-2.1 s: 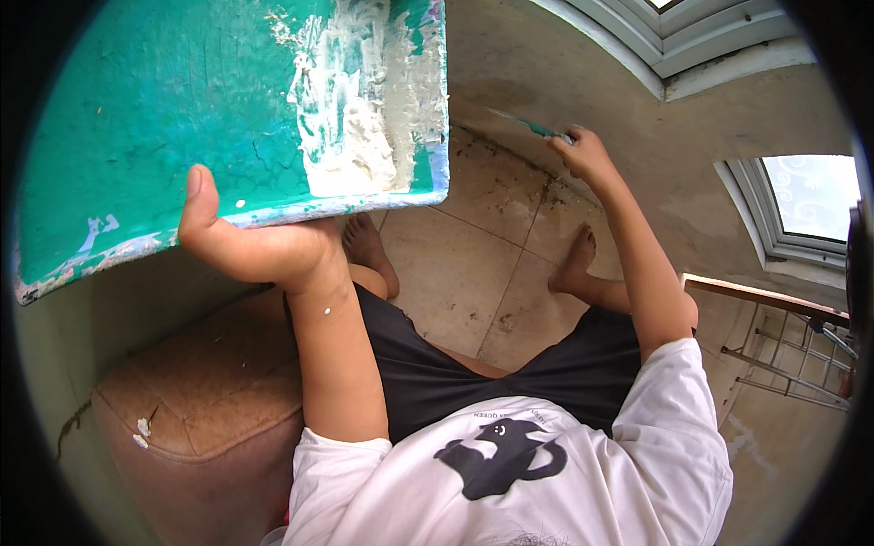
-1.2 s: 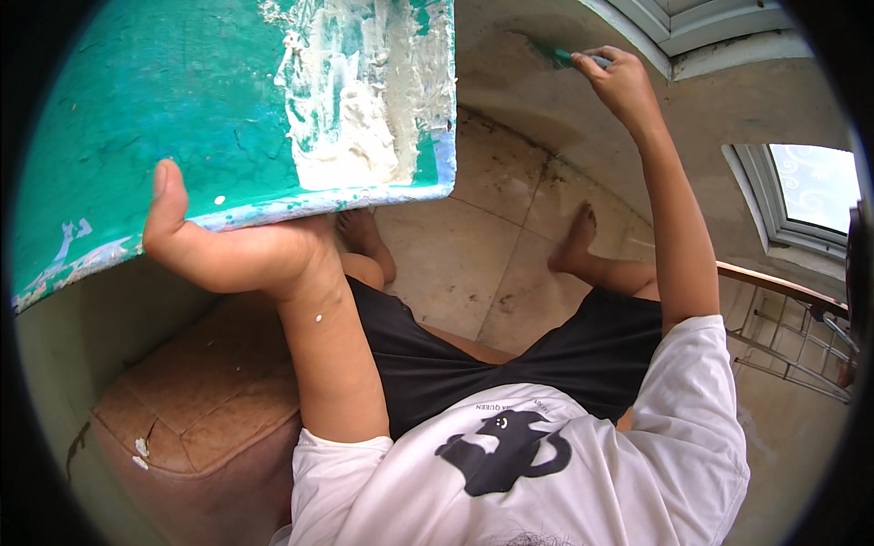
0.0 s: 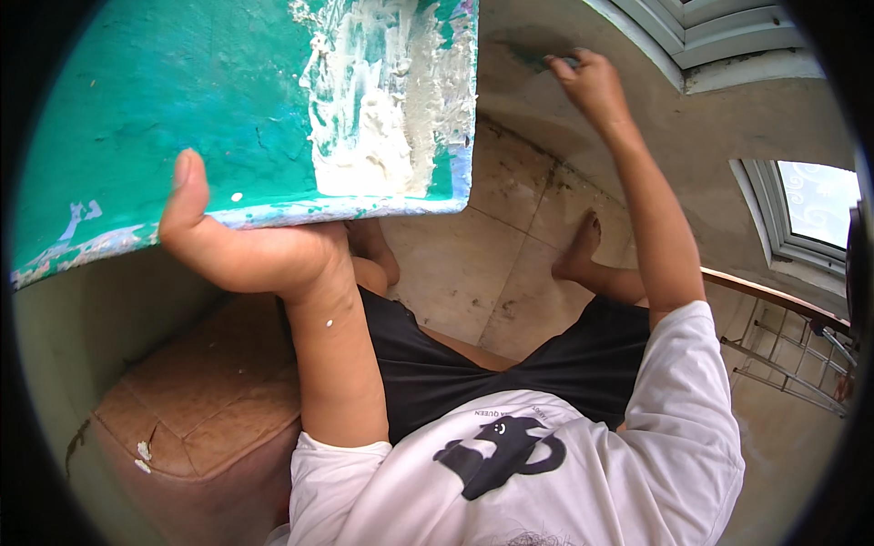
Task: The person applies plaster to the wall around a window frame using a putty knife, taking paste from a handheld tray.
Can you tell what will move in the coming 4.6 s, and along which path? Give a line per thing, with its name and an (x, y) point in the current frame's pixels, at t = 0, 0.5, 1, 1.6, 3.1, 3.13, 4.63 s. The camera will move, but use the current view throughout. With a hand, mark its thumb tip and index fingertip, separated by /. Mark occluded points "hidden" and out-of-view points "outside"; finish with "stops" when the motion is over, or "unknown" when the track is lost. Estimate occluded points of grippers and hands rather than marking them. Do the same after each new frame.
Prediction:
green plastic paint tray: (257, 93) (257, 87) (270, 89) (252, 61) (221, 26) (222, 24) (193, 52)
green putty knife: (546, 63) (521, 102) (549, 101) (664, 77) (655, 112) (651, 121) (574, 175)
left hand: (171, 171)/(182, 109) (175, 161)/(189, 100) (176, 171)/(187, 108) (171, 164)/(198, 94) (208, 177)/(228, 96) (206, 177)/(227, 94) (203, 199)/(223, 106)
right hand: (548, 59)/(562, 62) (523, 106)/(533, 103) (556, 99)/(568, 101) (689, 90)/(687, 91) (686, 162)/(687, 136) (687, 175)/(692, 142) (621, 232)/(634, 191)

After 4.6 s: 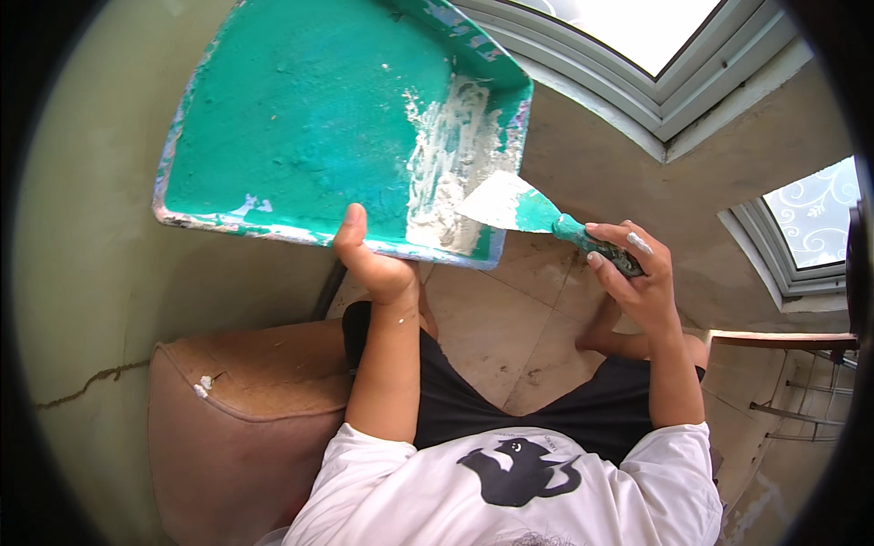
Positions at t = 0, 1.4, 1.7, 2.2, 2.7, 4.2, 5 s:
green putty knife: (554, 222) (521, 227) (535, 223) (620, 161) (604, 105) (598, 96) (584, 102)
right hand: (591, 259)/(591, 227) (566, 262)/(549, 232) (578, 255)/(572, 227) (656, 184)/(650, 172) (620, 91)/(628, 97) (606, 82)/(621, 89) (589, 82)/(602, 88)

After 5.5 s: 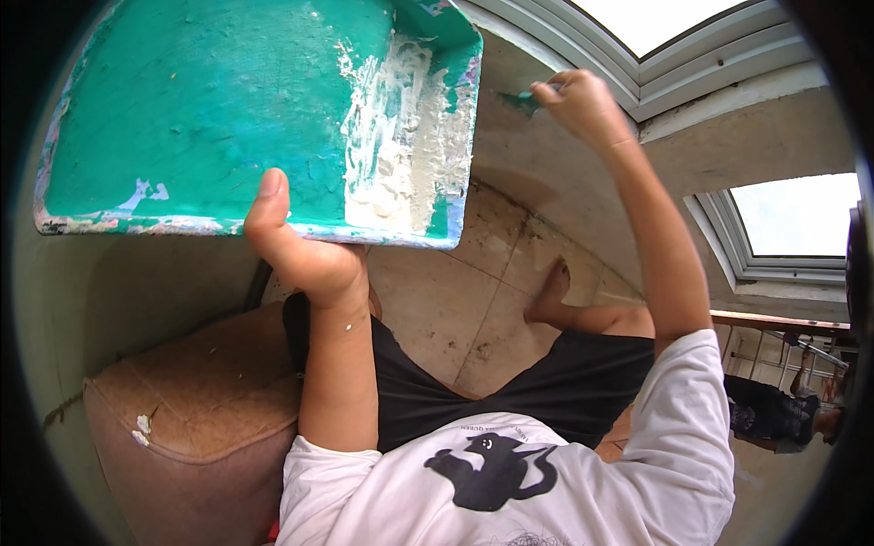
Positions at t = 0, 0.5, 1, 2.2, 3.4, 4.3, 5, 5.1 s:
green plastic paint tray: (257, 104) (255, 114) (260, 109) (260, 110) (274, 113) (268, 117) (276, 110) (276, 110)
green putty knife: (530, 98) (585, 58) (586, 81) (545, 72) (576, 116) (579, 60) (523, 87) (526, 87)
left hand: (263, 178)/(275, 125) (259, 183)/(265, 140) (259, 179)/(276, 139) (265, 187)/(277, 157) (258, 186)/(266, 142) (256, 187)/(261, 146) (256, 186)/(268, 142) (256, 185)/(260, 141)
right hand: (536, 84)/(550, 87) (598, 46)/(610, 60) (599, 70)/(611, 78) (564, 68)/(564, 77) (608, 144)/(600, 130) (605, 96)/(604, 68) (540, 128)/(540, 100) (542, 126)/(545, 99)

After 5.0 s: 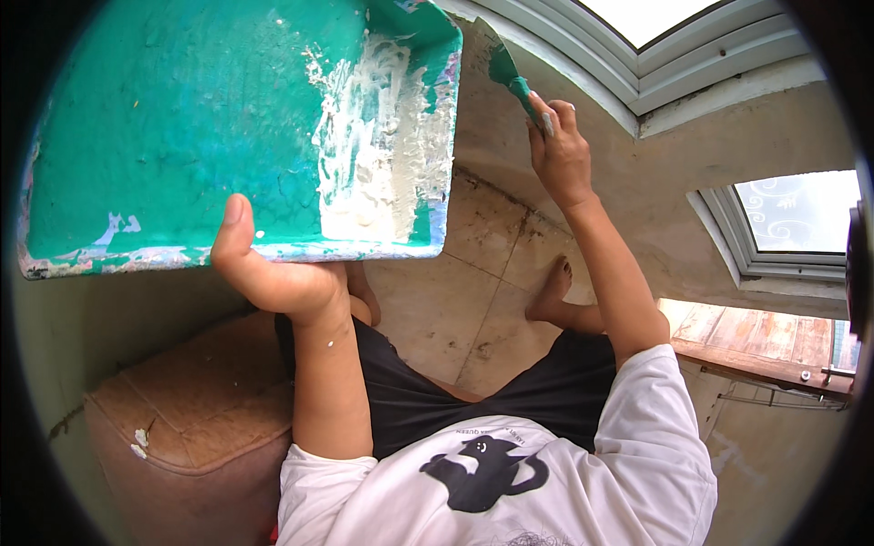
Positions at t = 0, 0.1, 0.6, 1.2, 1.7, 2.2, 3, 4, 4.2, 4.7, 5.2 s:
green plastic paint tray: (243, 126) (244, 125) (247, 130) (250, 131) (261, 104) (262, 119) (270, 106) (275, 94) (278, 91) stops
green putty knife: (515, 82) (518, 82) (555, 122) (564, 102) (500, 90) (534, 113) (552, 138) (508, 128) (471, 80) (570, 136) (628, 200)
left hand: (226, 206)/(240, 157) (225, 206)/(234, 156) (225, 210)/(233, 157) (220, 211)/(228, 158) (225, 195)/(233, 143) (224, 204)/(228, 150) (221, 206)/(227, 147) (218, 206)/(226, 150) (224, 203)/(227, 147) (226, 201)/(233, 140) (220, 198)/(243, 140)
right hand: (534, 124)/(533, 95) (537, 122)/(538, 93) (567, 166)/(573, 140) (581, 141)/(584, 113) (525, 127)/(518, 99) (552, 155)/(553, 128) (562, 179)/(568, 153) (525, 164)/(533, 141) (486, 116)/(494, 96) (582, 170)/(592, 152) (635, 234)/(643, 222)

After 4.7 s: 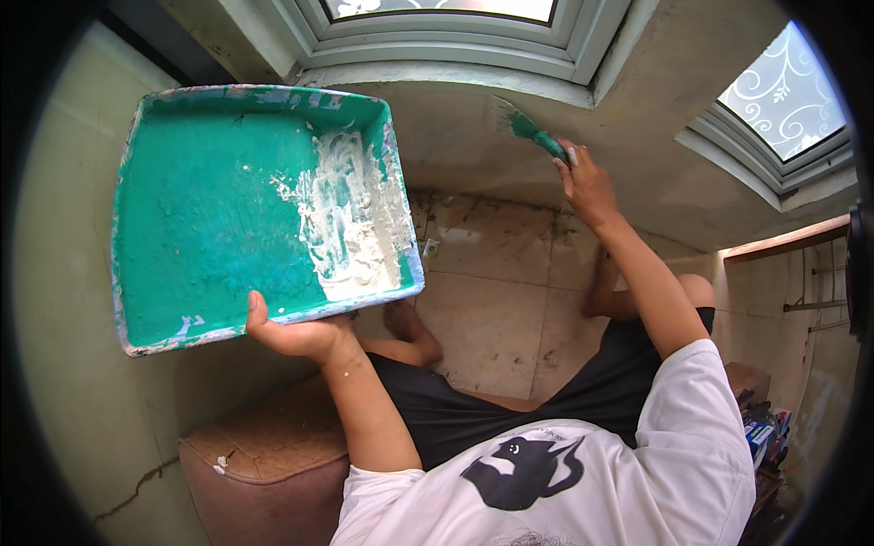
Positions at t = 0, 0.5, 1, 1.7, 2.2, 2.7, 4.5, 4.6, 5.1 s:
green putty knife: (535, 135) (620, 170) (557, 132) (604, 183) (429, 255) (401, 272) (615, 156) (615, 153) (608, 98)
left hand: (249, 297)/(249, 253) (249, 295)/(257, 251) (246, 293)/(254, 248) (250, 287)/(254, 247) (257, 292)/(256, 245) (269, 298)/(267, 249) (250, 288)/(263, 251) stops
right hand: (560, 162)/(562, 141) (639, 201)/(644, 186) (579, 163)/(584, 146) (640, 222)/(632, 208) (461, 259)/(459, 243) (421, 281)/(423, 264) (650, 169)/(648, 166) (648, 162)/(647, 161) (627, 78)/(639, 92)

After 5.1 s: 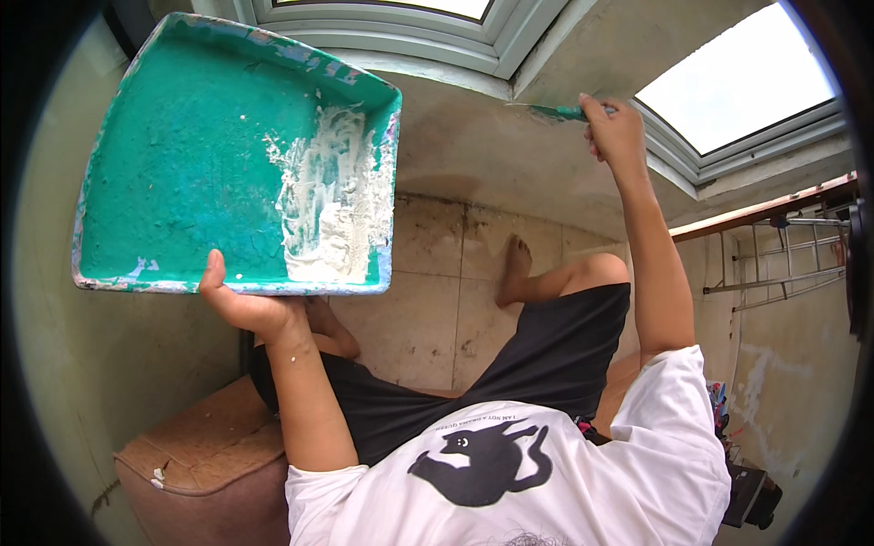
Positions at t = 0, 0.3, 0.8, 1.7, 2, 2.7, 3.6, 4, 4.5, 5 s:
green plastic paint tray: (240, 167) (242, 169) (240, 168) (241, 167) (238, 171) (240, 171) (244, 167) (244, 170) (245, 166) (224, 192)
green putty knife: (563, 112) (577, 104) (568, 110) (545, 127) (560, 109) (590, 106) (536, 139) (588, 92) (579, 123) (436, 195)
right hand: (584, 97)/(589, 110) (602, 89)/(605, 102) (590, 94)/(593, 106) (565, 105)/(568, 122) (582, 92)/(584, 112) (607, 84)/(614, 98) (552, 118)/(559, 132) (607, 70)/(614, 87) (600, 99)/(606, 114) (500, 187)/(493, 166)

